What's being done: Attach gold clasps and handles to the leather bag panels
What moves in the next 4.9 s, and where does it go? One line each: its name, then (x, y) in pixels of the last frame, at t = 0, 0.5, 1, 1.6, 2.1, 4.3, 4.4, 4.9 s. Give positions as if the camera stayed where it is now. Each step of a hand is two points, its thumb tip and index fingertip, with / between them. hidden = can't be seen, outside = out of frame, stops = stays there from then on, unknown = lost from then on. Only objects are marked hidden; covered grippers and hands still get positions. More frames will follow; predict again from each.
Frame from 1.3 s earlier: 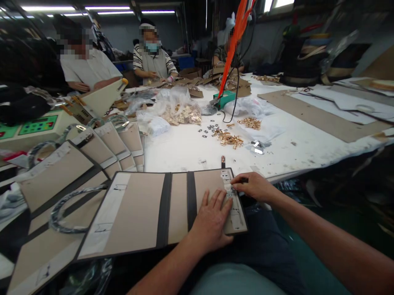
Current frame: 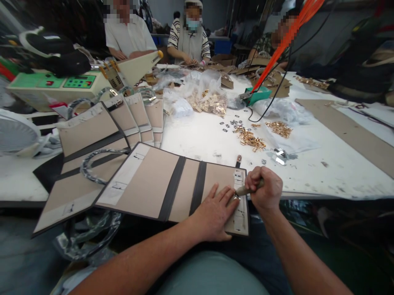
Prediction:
beige and black bag panel with handles: (182, 188) (183, 191) (183, 189) (180, 184) (162, 188) outside (305, 284) (250, 226)
wooden-handled hand tool: (246, 189) (244, 191) (237, 190) (283, 249) hidden hidden hidden hidden
small metal washer: (236, 197) (237, 197) (236, 197) hidden hidden (255, 213) (231, 215) (204, 201)
left hand: (232, 237)/(240, 201) (231, 238)/(239, 201) (231, 238)/(239, 202) (225, 208)/(235, 188) (128, 171)/(153, 161) (219, 227)/(236, 198) (212, 229)/(223, 215) (200, 210)/(205, 207)
right hand: (262, 167)/(259, 183) (247, 164)/(245, 182) (244, 167)/(245, 186) (296, 216)/(286, 228) (203, 178)/(196, 164) (321, 182)/(305, 188) (267, 186)/(265, 190) (216, 177)/(212, 173)

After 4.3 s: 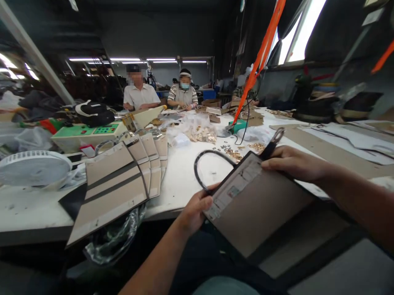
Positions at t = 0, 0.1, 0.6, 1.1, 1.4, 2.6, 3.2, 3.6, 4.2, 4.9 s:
beige and black bag panel with handles: (295, 238) (274, 238) (244, 222) (239, 215) (240, 208) (235, 214) (247, 221) (248, 223) (250, 218) (248, 218)
wooden-handled hand tool: hidden hidden hidden (225, 183) (220, 189) hidden hidden (255, 205) (256, 205) (251, 205)
small metal washer: (233, 192) (223, 204) (206, 208) (215, 203) (216, 201) (215, 203) (218, 207) (218, 205) hidden hidden
left hand: (211, 198)/(223, 189) (211, 214)/(219, 209) (203, 214)/(208, 215) (212, 206)/(217, 211) (214, 204)/(219, 209) (213, 205)/(218, 211) (216, 208)/(220, 213) (199, 207)/(190, 199) (220, 196)/(220, 184) (219, 195)/(220, 184)
right hand: (259, 165)/(261, 174) (241, 178)/(244, 184) (214, 187)/(210, 185) (227, 166)/(230, 178) (232, 169)/(232, 181) unknown

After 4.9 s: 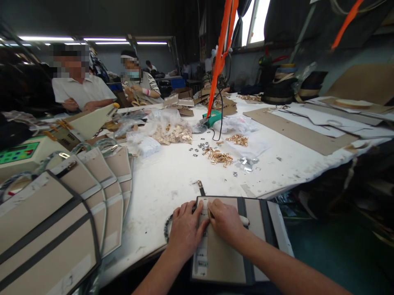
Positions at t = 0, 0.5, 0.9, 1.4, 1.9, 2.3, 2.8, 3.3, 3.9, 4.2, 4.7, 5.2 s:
beige and black bag panel with handles: (243, 242) (241, 240) (241, 239) (240, 247) (235, 253) (237, 251) (243, 249) (246, 238) (240, 246) (240, 245) (237, 248) (236, 250)
wooden-handled hand tool: (243, 220) (243, 220) (244, 219) (245, 218) (235, 222) hidden hidden hidden (210, 203) (204, 202) (200, 205) (192, 211)
small silver backing plate: hidden (248, 169) (249, 169) (208, 200) (200, 210) (203, 210) (205, 208) (205, 213) stops
left hand: (205, 219)/(204, 203) (202, 220)/(201, 203) (204, 221)/(202, 203) (206, 222)/(202, 204) (205, 222)/(202, 206) (205, 221)/(202, 205) (198, 207)/(196, 196) (203, 206)/(198, 213) stops
right hand: (212, 214)/(209, 211) (248, 170)/(247, 170) (250, 169)/(252, 170) (214, 197)/(216, 200) (203, 207)/(206, 211) (206, 206)/(207, 209) (208, 205)/(209, 205) (208, 205)/(209, 207) (216, 174)/(219, 187) (211, 173)/(215, 188) (194, 180)/(202, 195) (179, 188)/(191, 202)

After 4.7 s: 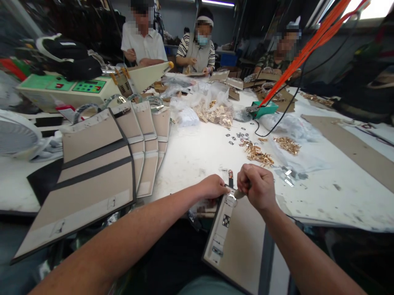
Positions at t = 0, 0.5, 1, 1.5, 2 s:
beige and black bag panel with handles: (259, 250) (256, 251) (259, 247) (285, 241) (302, 260)
wooden-handled hand tool: (240, 193) (229, 195) (249, 192) hidden hidden
left hand: (230, 192)/(224, 196) (229, 191)/(224, 194) (229, 192)/(223, 196) (231, 197)/(223, 196) (277, 215)/(263, 209)
right hand: (243, 165)/(244, 183) (222, 166)/(230, 185) (255, 171)/(251, 193) (259, 186)/(259, 202) (304, 229)/(295, 217)

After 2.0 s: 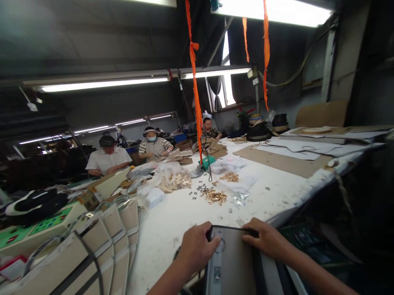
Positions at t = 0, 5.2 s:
beige and black bag panel with handles: (252, 264) (283, 180)
beige and black bag panel with handles: (58, 279) outside
left hand: (218, 238)/(211, 240) (191, 250)/(202, 232)
right hand: (246, 237)/(243, 232) outside

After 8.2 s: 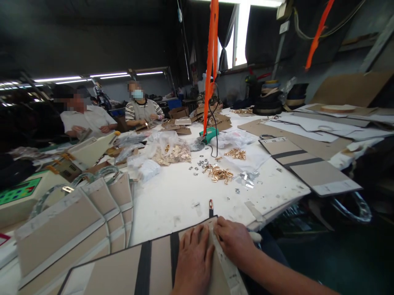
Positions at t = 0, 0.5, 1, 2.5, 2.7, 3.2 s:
beige and black bag panel with handles: (159, 269) (157, 269) (158, 269) (159, 271) (158, 270) outside
left hand: (206, 246)/(208, 228) (207, 249)/(208, 228) (207, 247)/(207, 227) (208, 251)/(207, 229) (207, 248)/(207, 227) (214, 249)/(210, 228)
right hand: (221, 235)/(217, 236) (228, 207)/(227, 206) (240, 191)/(238, 189) (227, 188)/(227, 189) (231, 179)/(231, 181) (241, 205)/(242, 202)

